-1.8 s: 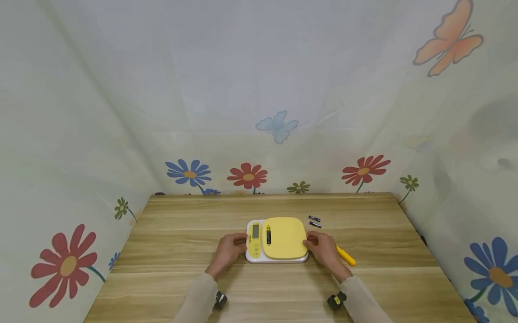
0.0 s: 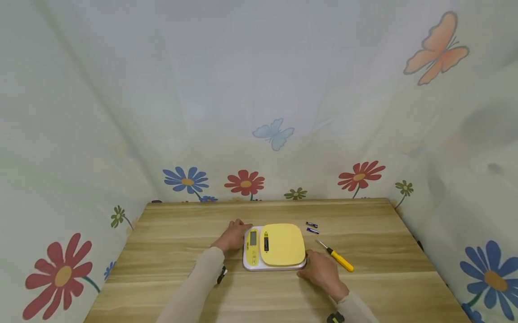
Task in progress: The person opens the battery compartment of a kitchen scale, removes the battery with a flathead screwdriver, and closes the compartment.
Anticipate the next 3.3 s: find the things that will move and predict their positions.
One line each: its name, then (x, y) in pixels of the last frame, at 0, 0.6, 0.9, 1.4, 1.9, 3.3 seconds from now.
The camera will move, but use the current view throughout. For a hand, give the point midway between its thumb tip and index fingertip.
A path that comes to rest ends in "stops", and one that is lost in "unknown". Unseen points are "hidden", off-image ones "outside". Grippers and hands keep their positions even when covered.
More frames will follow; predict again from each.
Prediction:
left hand: (243, 229) (244, 231) (242, 233) (239, 245) (239, 255) (246, 268)
right hand: (296, 261) (297, 259) (298, 259) (299, 252) (297, 246) (291, 230)

